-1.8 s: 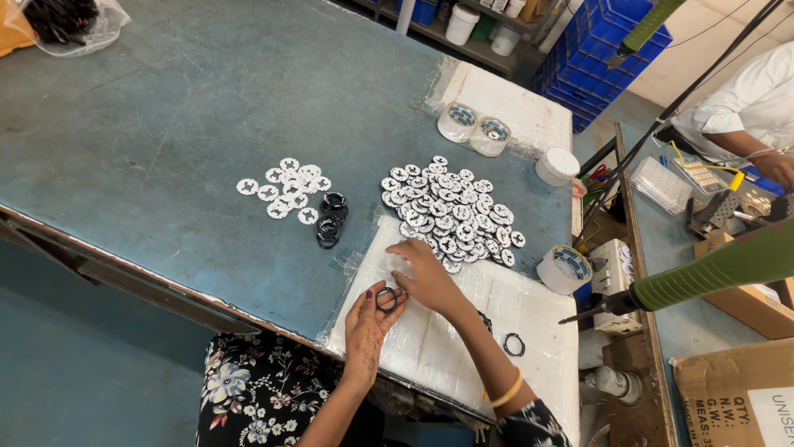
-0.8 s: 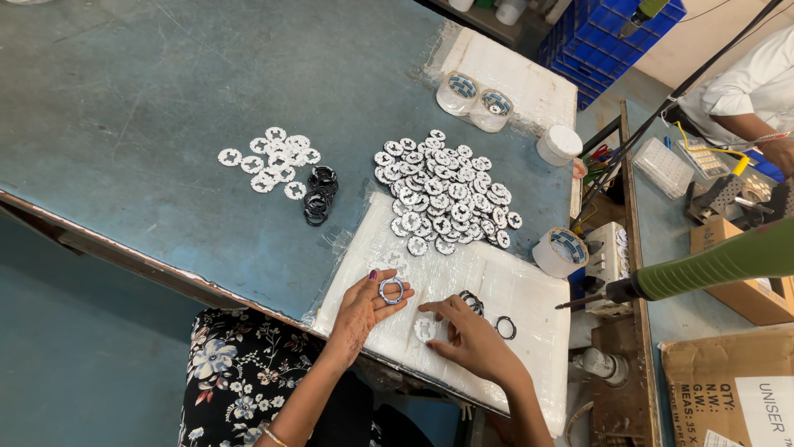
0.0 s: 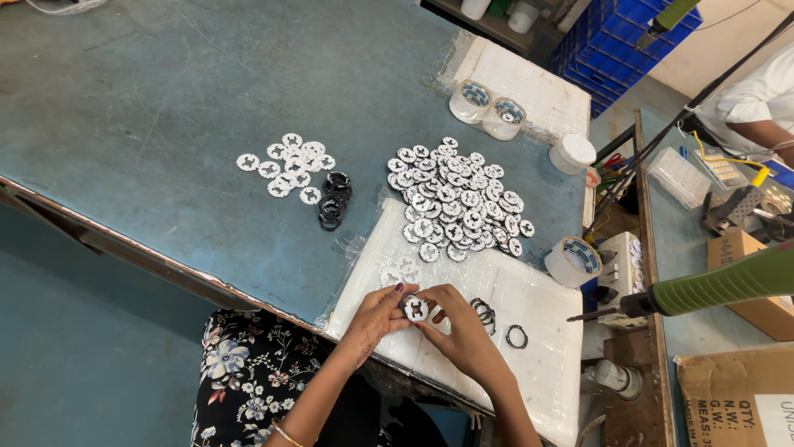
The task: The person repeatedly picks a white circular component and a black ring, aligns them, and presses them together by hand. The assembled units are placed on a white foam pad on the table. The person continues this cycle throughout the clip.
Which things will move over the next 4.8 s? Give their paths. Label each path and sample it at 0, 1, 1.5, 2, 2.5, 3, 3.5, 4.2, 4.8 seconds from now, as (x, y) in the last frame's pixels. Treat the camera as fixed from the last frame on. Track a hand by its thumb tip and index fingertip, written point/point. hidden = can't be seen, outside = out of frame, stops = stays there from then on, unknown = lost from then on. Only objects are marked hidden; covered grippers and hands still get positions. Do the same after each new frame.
black plastic ring: (413, 307) (413, 306) (416, 312) (422, 315) (428, 317) (423, 318) hidden hidden hidden
black plastic ring: (488, 325) (488, 325) (488, 325) (488, 325) (488, 325) (488, 325) (488, 325) (488, 321) (428, 312)
left hand: (399, 286)/(418, 290) (413, 307)/(422, 287) (406, 316)/(407, 300) (412, 313)/(413, 310) (424, 322)/(419, 324) (420, 323)/(416, 318) (418, 316)/(420, 297) (440, 315)/(446, 309) (427, 312)/(437, 305)
right hand: (417, 327)/(416, 295) (414, 322)/(410, 290) (427, 310)/(422, 306) (433, 320)/(429, 309) (436, 323)/(435, 319) (435, 325)/(431, 321) (485, 212)/(482, 202) (477, 332)/(495, 309) (420, 279)/(409, 255)

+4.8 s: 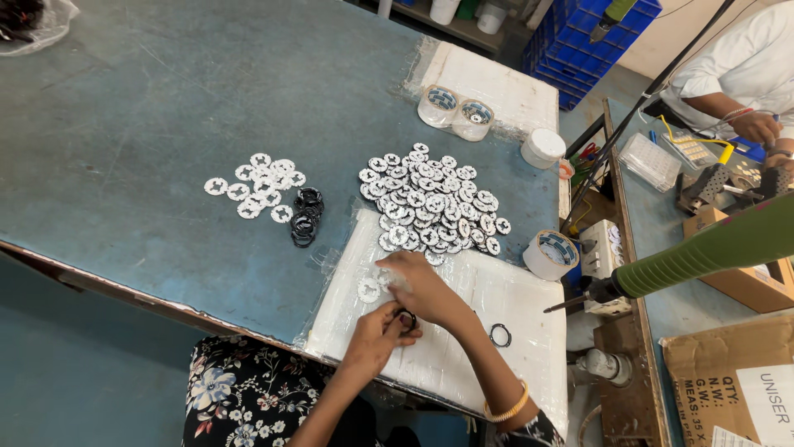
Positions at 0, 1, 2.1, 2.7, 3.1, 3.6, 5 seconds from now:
white slotted disc: (388, 278) (436, 333) (440, 330) (425, 325) (425, 333) (420, 319) (416, 329)
left hand: (402, 321)/(413, 313) (384, 291)/(406, 297) (395, 297)/(414, 305) (409, 336)/(420, 309) (407, 320)/(420, 307) (402, 323)/(418, 309) (406, 330)/(419, 309)
right hand: (390, 287)/(377, 264) (439, 350)/(441, 318) (438, 345)/(449, 323) (427, 343)/(430, 316) (424, 351)/(430, 324) (417, 336)/(425, 309) (425, 325)/(421, 319)

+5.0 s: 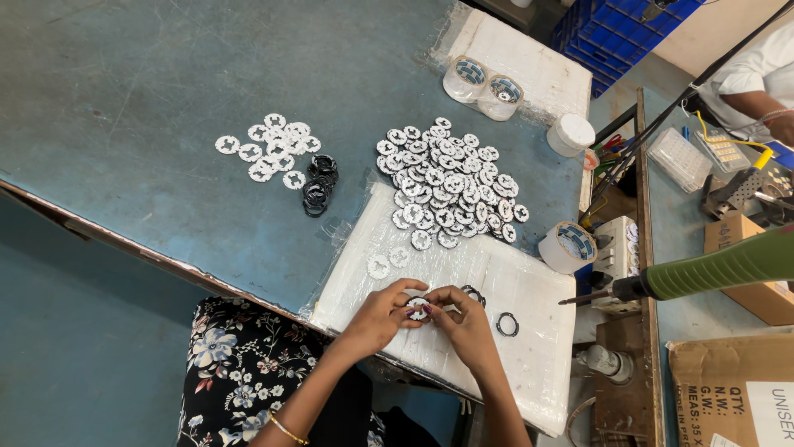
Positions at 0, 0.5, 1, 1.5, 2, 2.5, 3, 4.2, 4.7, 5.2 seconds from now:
black plastic ring: (469, 294) (469, 294) (469, 294) (469, 294) (469, 294) (481, 299) (453, 288) (416, 316) (411, 317) (398, 322)
left hand: (410, 310)/(425, 290) (411, 305)/(411, 304) (402, 304)/(406, 303) (401, 298)/(408, 285) (456, 320)/(459, 299) (485, 315)/(480, 286) (448, 286)/(465, 287) (418, 306)/(435, 306) (414, 307)/(429, 303) (396, 313)/(412, 309)
right hand: (430, 307)/(426, 300) (429, 312)/(426, 305) (424, 312)/(424, 308) (473, 176)/(469, 169) (588, 382)/(572, 355) (595, 358)/(595, 343) (582, 362)/(583, 349) unknown

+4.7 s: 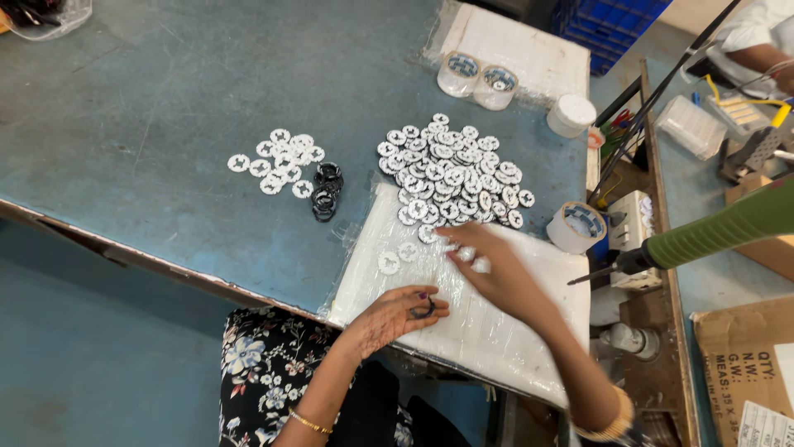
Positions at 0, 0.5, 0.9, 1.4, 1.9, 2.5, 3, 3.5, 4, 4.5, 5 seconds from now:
black plastic ring: (422, 307) (410, 312) (411, 287) (419, 288) (418, 287) (439, 306) (430, 298) (431, 298) (431, 297) (440, 295) (443, 284)
white slotted disc: (408, 252) (420, 263) (453, 305) (458, 306) (440, 282) (441, 297) (438, 296) (431, 299) (430, 299) (439, 297) (440, 287)
left hand: (422, 295)/(437, 291) (405, 303)/(422, 298) (407, 273)/(426, 272) (415, 271)/(434, 275) (416, 276)/(434, 272) (423, 277)/(443, 283) (412, 271)/(445, 282) (420, 274)/(446, 283) (427, 297)/(440, 277) (444, 290)/(450, 271) (440, 284)/(440, 276)
right hand: (452, 259)/(439, 235) (417, 277)/(422, 255) (461, 322)/(456, 286) (464, 322)/(460, 291) (440, 296)/(444, 272) (451, 307)/(441, 281) (434, 310)/(447, 286) (426, 312)/(439, 289) (431, 312)/(439, 289) (452, 297)/(449, 286) (449, 291)/(456, 282)

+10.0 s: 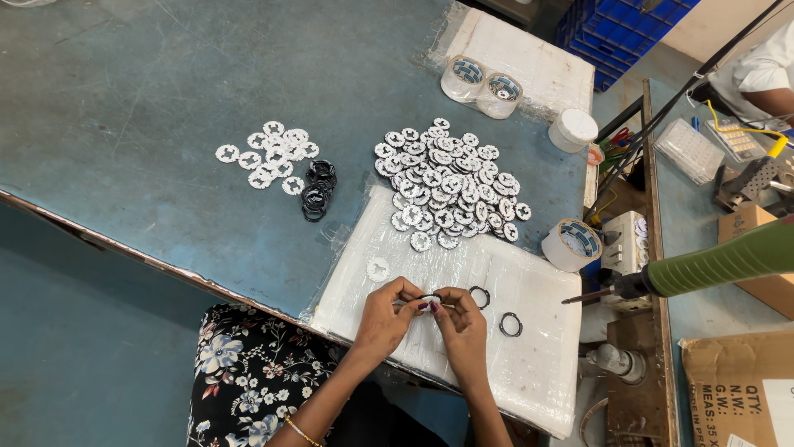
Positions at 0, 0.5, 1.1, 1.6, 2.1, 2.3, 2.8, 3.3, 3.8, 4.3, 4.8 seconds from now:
black plastic ring: (429, 302) (433, 300) (437, 302) (433, 304) (423, 301) (420, 305) (399, 309) hidden hidden hidden hidden
white slotted disc: (429, 303) (434, 301) (437, 304) (433, 305) (423, 303) (420, 307) (399, 311) hidden hidden hidden hidden
black plastic ring: (479, 297) (479, 297) (479, 297) (479, 297) (479, 297) (479, 297) (479, 297) (479, 297) (467, 296) (427, 322) (440, 332)
white slotted disc: (377, 269) (377, 269) (377, 269) (377, 269) (377, 269) (377, 269) (377, 269) (377, 269) (377, 269) (423, 305) (440, 330)
left hand: (419, 303)/(420, 299) (424, 309)/(425, 299) (426, 308)/(430, 301) (423, 305)/(428, 299) (417, 306)/(417, 299) (412, 307)/(409, 301) (396, 301)/(394, 301) (364, 300)/(351, 265) (379, 282)/(368, 257) (421, 294)/(435, 303) (455, 328)/(459, 327)
right hand: (435, 308)/(436, 295) (438, 304)/(443, 293) (442, 306)/(447, 295) (439, 307)/(444, 301) (432, 307)/(432, 301) (428, 309)/(428, 309) (402, 310)/(405, 310) (454, 200)/(455, 190) (459, 316)/(475, 295) (437, 346)/(453, 309) (467, 341)/(463, 319)

